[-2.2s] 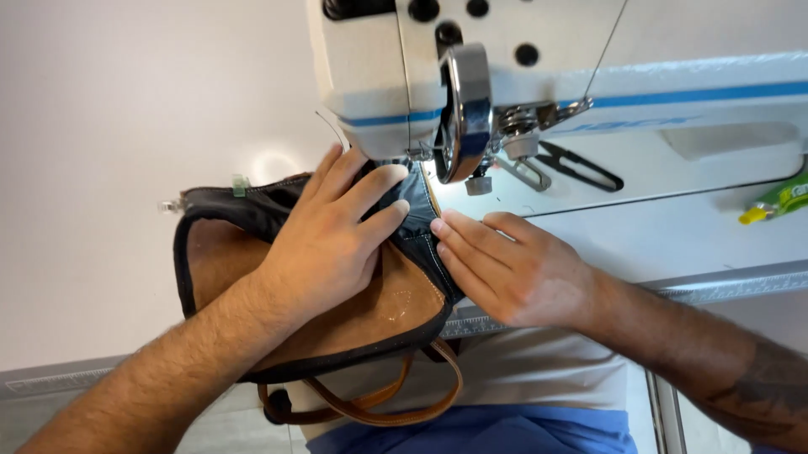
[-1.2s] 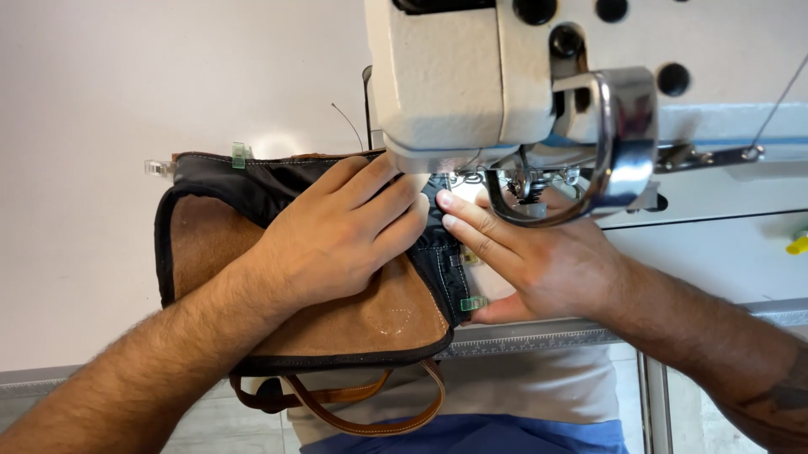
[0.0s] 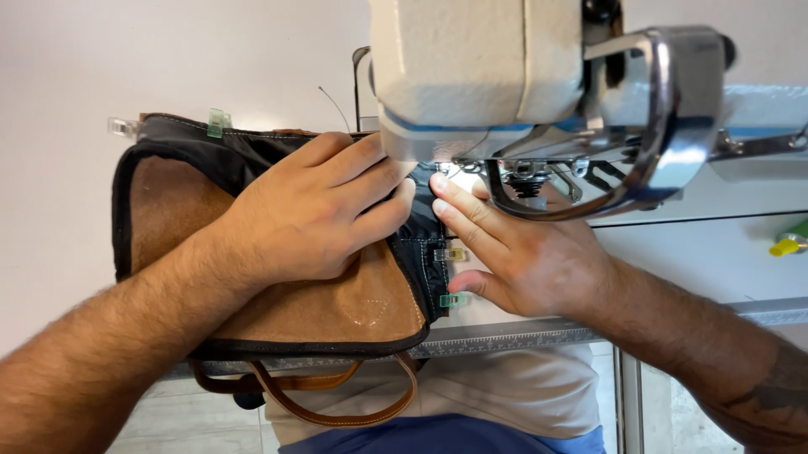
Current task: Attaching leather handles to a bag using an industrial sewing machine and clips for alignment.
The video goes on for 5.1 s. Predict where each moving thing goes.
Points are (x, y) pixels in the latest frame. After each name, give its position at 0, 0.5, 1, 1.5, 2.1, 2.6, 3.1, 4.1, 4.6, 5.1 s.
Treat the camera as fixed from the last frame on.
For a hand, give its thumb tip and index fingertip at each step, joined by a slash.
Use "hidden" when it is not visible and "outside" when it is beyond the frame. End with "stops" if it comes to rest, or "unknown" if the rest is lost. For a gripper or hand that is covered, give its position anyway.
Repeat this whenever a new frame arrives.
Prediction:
brown leather bag with black lining and handles: (280, 242) (279, 238) (274, 228) (277, 222) (282, 217) (279, 224) (280, 216) (275, 199) stops
green plastic sewing clip: (453, 300) (453, 295) (446, 290) (442, 283) (445, 282) (443, 285) (447, 273) (443, 256) stops
left hand: (369, 204)/(397, 194) (361, 200)/(396, 185) (363, 191)/(388, 180) (379, 194)/(402, 180) (405, 217)/(408, 212) (400, 215)/(406, 211) (402, 197)/(405, 195) (420, 300)/(428, 263) (419, 302)/(423, 257) (422, 267)/(432, 244)
right hand: (445, 285)/(440, 204) (441, 277)/(439, 198) (437, 276)/(436, 196) (445, 280)/(440, 209) (441, 286)/(436, 216) (444, 281)/(438, 215) (448, 268)/(441, 203) (449, 249)/(442, 197) (453, 253)/(439, 214) (452, 243)/(443, 209)

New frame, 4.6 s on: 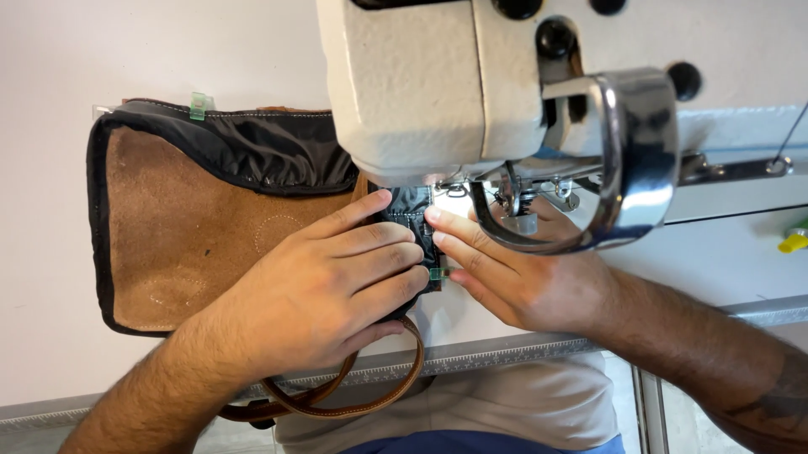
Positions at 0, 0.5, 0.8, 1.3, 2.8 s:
brown leather bag with black lining and handles: (268, 223) (272, 225) (274, 225) (273, 214) (277, 209)
green plastic sewing clip: (436, 274) (440, 270) (442, 262) (444, 250) (439, 246)
left hand: (418, 325)/(419, 280) (419, 289)/(427, 265) (420, 269)/(432, 258) (412, 251)/(420, 245) (430, 266)/(413, 235)
right hand: (451, 272)/(434, 233) (449, 262)/(437, 229) (451, 256)/(437, 218) (457, 249)/(440, 208) (457, 249)/(435, 212)

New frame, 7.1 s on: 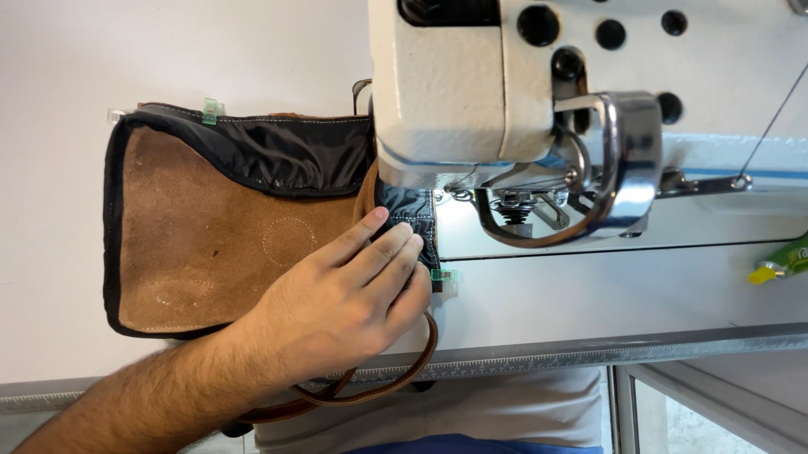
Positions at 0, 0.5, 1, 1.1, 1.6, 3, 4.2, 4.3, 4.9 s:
brown leather bag with black lining and handles: (274, 223) (272, 231) (289, 213) (289, 214) (275, 236) (275, 221) (270, 211) (270, 213) (273, 205)
green plastic sewing clip: (444, 275) (444, 282) (449, 257) (449, 266) (447, 283) (449, 275) (442, 266) (442, 267) (441, 260)
left hand: (414, 277)/(411, 274) (409, 284)/(408, 280) (408, 261)/(420, 259) (413, 267)/(421, 262) (418, 291)/(421, 280) (424, 275)/(424, 270) (416, 263)/(415, 260) (416, 263)/(416, 259) (418, 259)/(417, 253)

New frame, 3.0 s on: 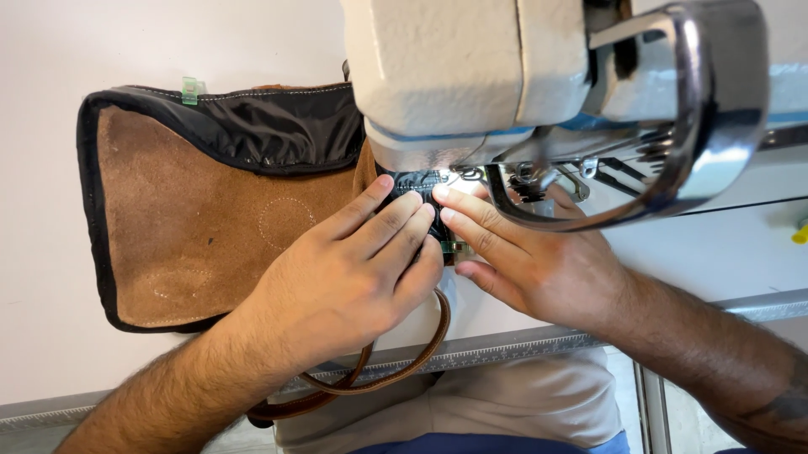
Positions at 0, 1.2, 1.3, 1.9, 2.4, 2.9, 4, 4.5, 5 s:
brown leather bag with black lining and handles: (269, 208) (262, 198) (262, 199) (264, 192) (271, 188) (270, 184) (265, 176) (261, 174) (257, 176)
green plastic sewing clip: (449, 247) (442, 239) (442, 240) (440, 233) (444, 228) (445, 226) (451, 220) (448, 214) (442, 214)
left hand: (423, 249)/(423, 244) (414, 237)/(412, 234) (413, 237)/(413, 234) (415, 232)/(414, 227) (409, 230)/(415, 224) (411, 227)/(417, 221) (412, 217)/(419, 212) (418, 221)/(423, 214) (403, 219)/(409, 221)
right hand: (459, 263)/(447, 211) (449, 261)/(439, 204) (456, 263)/(448, 210) (449, 263)/(440, 209) (451, 257)/(441, 199) (452, 258)/(442, 197) (494, 245)/(507, 207) (483, 247)/(467, 211) (472, 241)/(438, 210)

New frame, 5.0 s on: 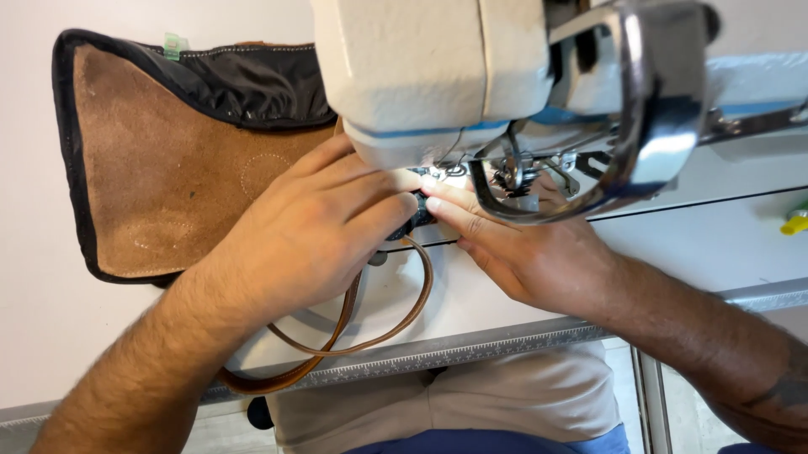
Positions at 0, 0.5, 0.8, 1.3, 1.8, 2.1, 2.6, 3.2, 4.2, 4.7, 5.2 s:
brown leather bag with black lining and handles: (250, 161) (257, 157) (260, 155) (260, 150) (263, 148) (257, 150) (263, 153) (261, 157) (255, 152) (253, 150) (253, 145)
right hand: (466, 230)/(431, 198) (461, 245)/(438, 205) (461, 243)/(437, 198) (461, 238)/(440, 192) (503, 219)/(506, 189) (491, 211)/(507, 176) (483, 215)/(515, 208) (483, 229)/(506, 198) (529, 219)/(543, 179) (531, 218)/(542, 179) (521, 243)/(534, 216)

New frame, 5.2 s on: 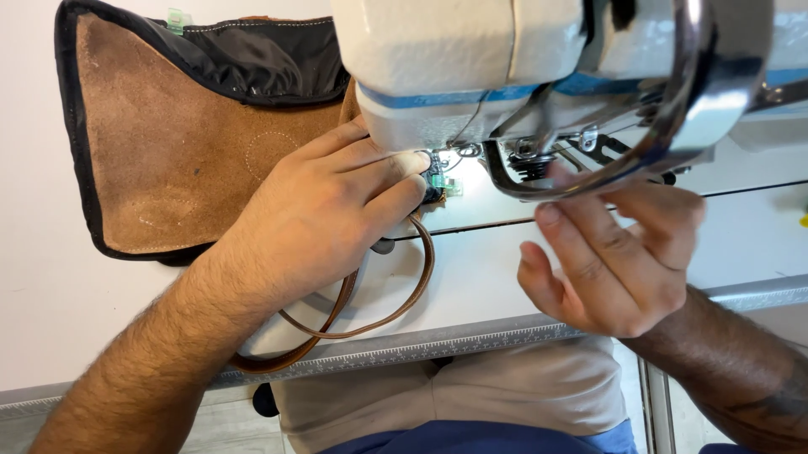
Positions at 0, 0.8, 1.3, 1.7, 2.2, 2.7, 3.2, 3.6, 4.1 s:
brown leather bag with black lining and handles: (252, 136) (248, 130) (246, 120) (245, 120) (248, 123) (244, 120) (249, 116) (246, 118) (243, 121)
green plastic sewing clip: (444, 180) (433, 172) (432, 166) (431, 165) (434, 170) (438, 167) hidden hidden hidden
left hand: (395, 182)/(398, 193) (393, 172)/(401, 178) (396, 169)/(403, 167) (406, 194)/(409, 173) (399, 204)/(401, 179) (390, 195)/(408, 188) (393, 185)/(408, 173) (397, 185)/(408, 176) (396, 175)/(406, 179)
right hand: (525, 234)/(537, 207) (470, 239)/(455, 196) (465, 235)/(455, 188) (464, 234)/(450, 187) (470, 194)/(482, 176) (447, 173)/(466, 166) (512, 170)/(511, 178) (461, 209)/(435, 182) (450, 215)/(441, 201)

